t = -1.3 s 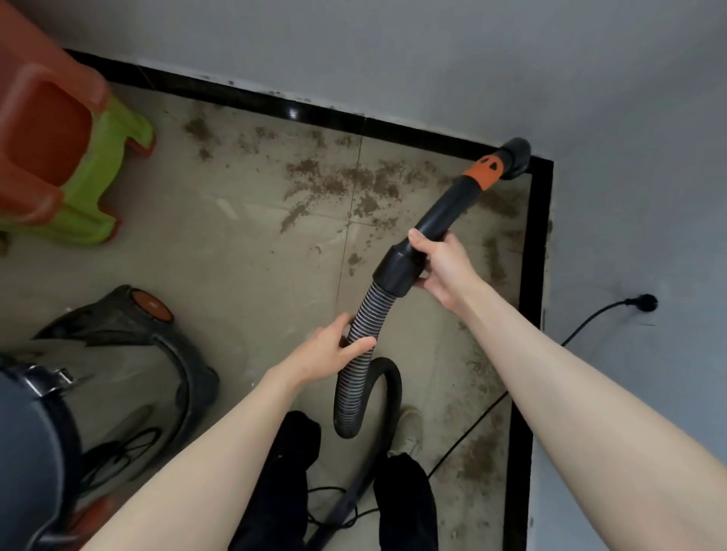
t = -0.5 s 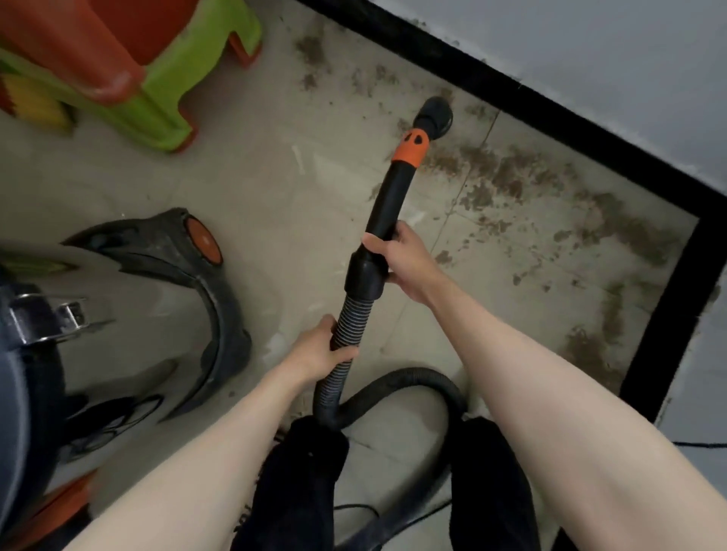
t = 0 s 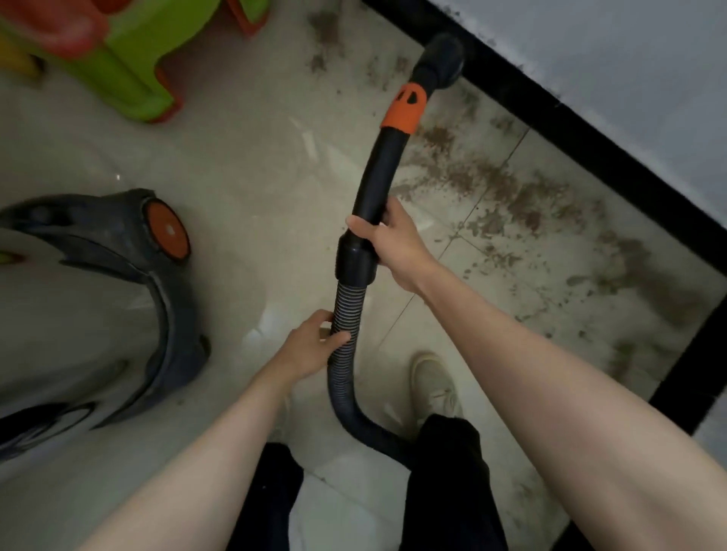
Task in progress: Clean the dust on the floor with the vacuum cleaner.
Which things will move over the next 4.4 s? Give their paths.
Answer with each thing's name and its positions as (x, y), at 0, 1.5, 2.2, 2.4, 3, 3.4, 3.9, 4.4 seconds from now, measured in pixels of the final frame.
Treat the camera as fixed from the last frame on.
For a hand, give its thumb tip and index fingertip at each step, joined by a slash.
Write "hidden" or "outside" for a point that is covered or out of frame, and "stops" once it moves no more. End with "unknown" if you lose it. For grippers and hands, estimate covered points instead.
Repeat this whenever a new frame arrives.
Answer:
black and orange vacuum hose with brush nozzle: (368, 210) (299, 199) (310, 131) (311, 111) (332, 101) (356, 123) (396, 160) (401, 172)
left hand: (347, 334)/(341, 327) (286, 146)/(293, 165) (288, 71)/(291, 88) (286, 47)/(286, 61) (314, 38)/(319, 54) (342, 64)/(348, 78) (388, 105)/(394, 120) (400, 113)/(402, 128)
right hand: (348, 219)/(363, 204) (289, 204)/(298, 185) (297, 130)/(313, 147) (295, 107)/(310, 125) (318, 94)/(333, 114) (343, 119)/(358, 138) (384, 156)/(395, 174) (388, 164)/(395, 185)

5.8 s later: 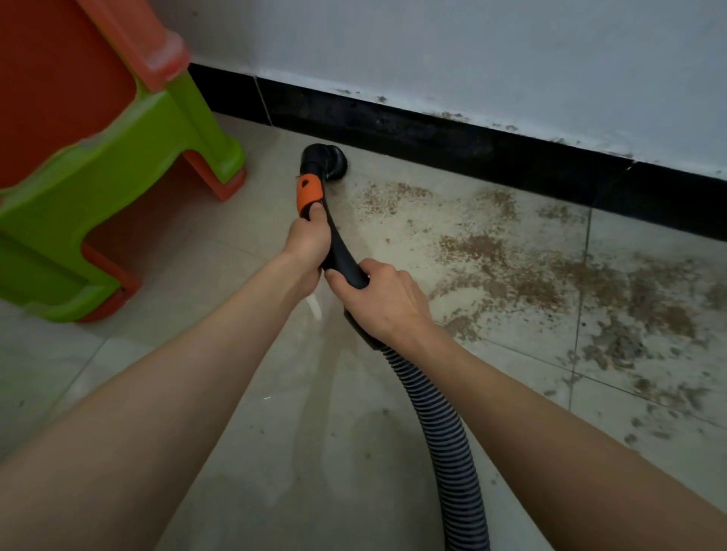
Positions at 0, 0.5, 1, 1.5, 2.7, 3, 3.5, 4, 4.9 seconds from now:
black and orange vacuum hose with brush nozzle: (349, 270) (452, 306) (412, 297) (284, 293) (361, 298) (413, 312) (459, 284) (520, 322) (300, 328)
left hand: (313, 203)/(322, 221) (425, 229)/(421, 250) (376, 215)/(379, 235) (247, 225)/(258, 248) (331, 223)/(338, 244) (388, 235)/(391, 253) (434, 214)/(432, 230) (500, 243)/(494, 259) (255, 249)/(266, 272)
right hand: (326, 265)/(352, 289) (435, 305)/(460, 334) (392, 294)/(418, 323) (257, 294)/(287, 314) (339, 295)/(364, 322) (395, 309)/(419, 341) (446, 284)/(469, 314) (507, 317)/(532, 348) (269, 338)/(306, 353)

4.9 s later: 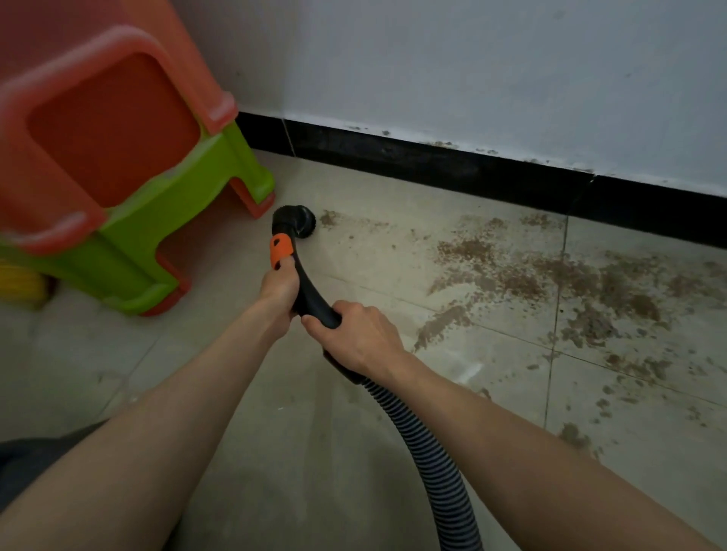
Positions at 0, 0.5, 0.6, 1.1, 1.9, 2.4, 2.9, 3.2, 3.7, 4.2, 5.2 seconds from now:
black and orange vacuum hose with brush nozzle: (323, 311) (333, 306) (335, 306) (356, 348) (315, 338) (379, 313) (422, 332) (430, 336) (353, 362) (411, 365) (387, 440)
left hand: (287, 251)/(294, 272) (304, 241)/(310, 264) (305, 241)/(312, 264) (322, 282)/(330, 301) (271, 283)/(276, 301) (344, 251)/(350, 268) (395, 257)/(405, 282) (410, 263)/(415, 288) (309, 272)/(323, 298) (379, 278)/(382, 306) (380, 336)/(385, 366)
right hand: (301, 312)/(328, 327) (315, 301)/(337, 319) (316, 301)/(338, 320) (338, 350)/(365, 367) (294, 341)/(321, 358) (361, 309)/(386, 330) (409, 326)/(429, 355) (418, 333)/(432, 363) (334, 367)/(366, 388) (395, 369)/(424, 398) (379, 463)/(393, 472)

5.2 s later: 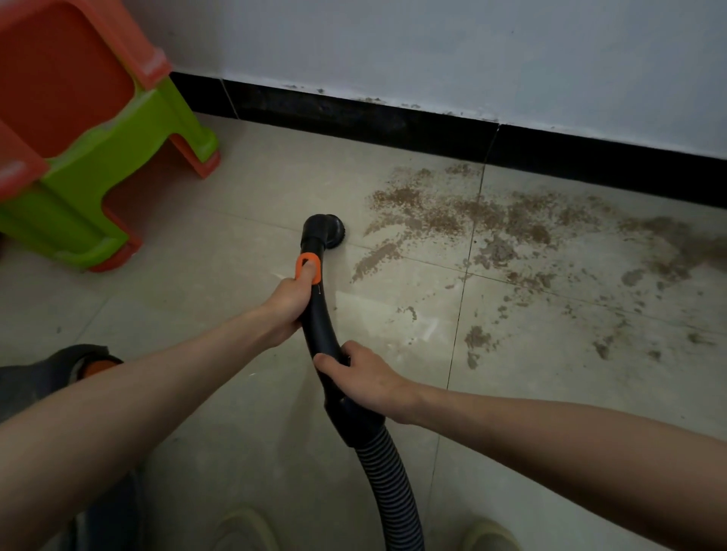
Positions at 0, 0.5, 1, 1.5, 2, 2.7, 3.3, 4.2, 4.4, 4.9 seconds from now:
black and orange vacuum hose with brush nozzle: (323, 341) (325, 342) (337, 374) (360, 412) (389, 407) (427, 359) (392, 344) (404, 319) (415, 305) (384, 297)
left hand: (314, 260)/(322, 288) (321, 269)/(329, 293) (319, 285)/(334, 314) (316, 327)/(340, 353) (354, 328)/(368, 351) (395, 287)/(411, 315) (351, 271)/(363, 292) (365, 246)/(370, 268) (385, 229)/(388, 255) (344, 227)/(351, 248)
right hand: (312, 351)/(328, 363) (307, 334)/(316, 353) (318, 377)/(339, 384) (342, 423)/(362, 427) (376, 415)/(392, 424) (412, 360)/(427, 380) (377, 348)/(395, 367) (391, 322)/(411, 337) (403, 304)/(423, 323) (369, 296)/(391, 314)

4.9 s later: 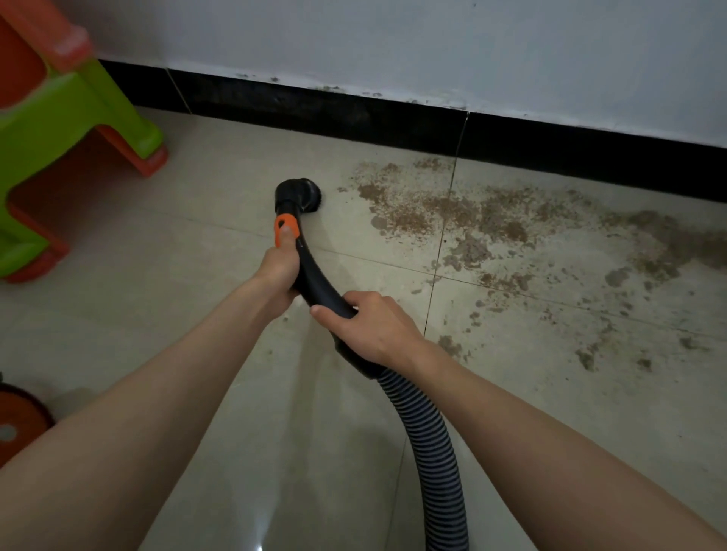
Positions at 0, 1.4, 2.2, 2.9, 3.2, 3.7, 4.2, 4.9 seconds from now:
black and orange vacuum hose with brush nozzle: (334, 303) (345, 257) (455, 248) (396, 233) (376, 242) (441, 256) (412, 253) (376, 272)
left hand: (288, 224)/(302, 249) (310, 183)/(317, 209) (432, 172)/(428, 198) (370, 155)/(368, 182) (356, 168)/(355, 197) (430, 174)/(424, 200) (394, 173)/(393, 201) (355, 193)/(355, 221)
right hand: (309, 303)/(338, 323) (327, 250)/(350, 271) (444, 237)/(460, 268) (388, 224)/(407, 254) (367, 233)/(384, 263) (435, 243)/(443, 276) (403, 244)/(421, 276) (362, 267)/(382, 297)

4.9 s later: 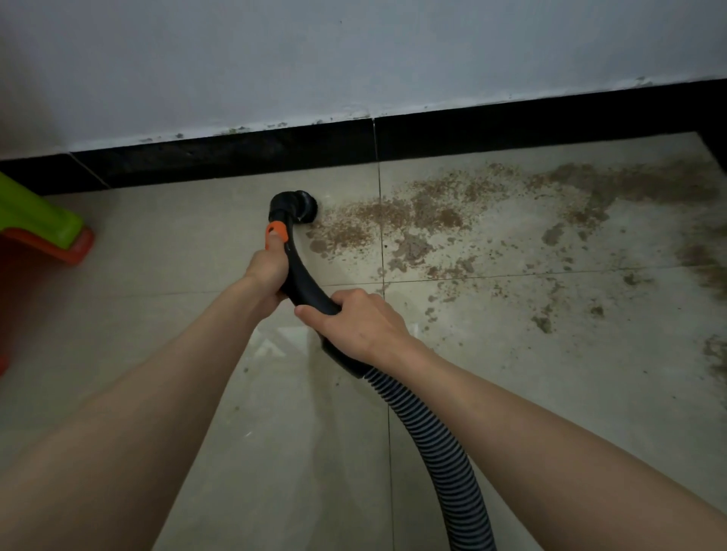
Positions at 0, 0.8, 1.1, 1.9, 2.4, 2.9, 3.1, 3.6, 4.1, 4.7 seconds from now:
black and orange vacuum hose with brush nozzle: (317, 300) (373, 294) (315, 308) (351, 319) (378, 314) (307, 349) (298, 365) (343, 359) (388, 362) (386, 342)
left hand: (276, 229)/(290, 253) (340, 211)/(348, 236) (273, 223)/(284, 251) (316, 236)/(326, 263) (347, 228)/(350, 255) (257, 261)/(271, 287) (248, 277)/(264, 303) (299, 270)/(312, 296) (342, 266)/(351, 295) (348, 252)/(354, 281)
right hand: (294, 302)/(325, 325) (352, 288)/(377, 314) (289, 310)/(323, 335) (328, 321)/(354, 349) (360, 314)/(380, 341) (278, 363)/(315, 389) (266, 381)/(306, 407) (316, 368)/(348, 399) (364, 367)/(390, 396) (364, 344)/(385, 370)

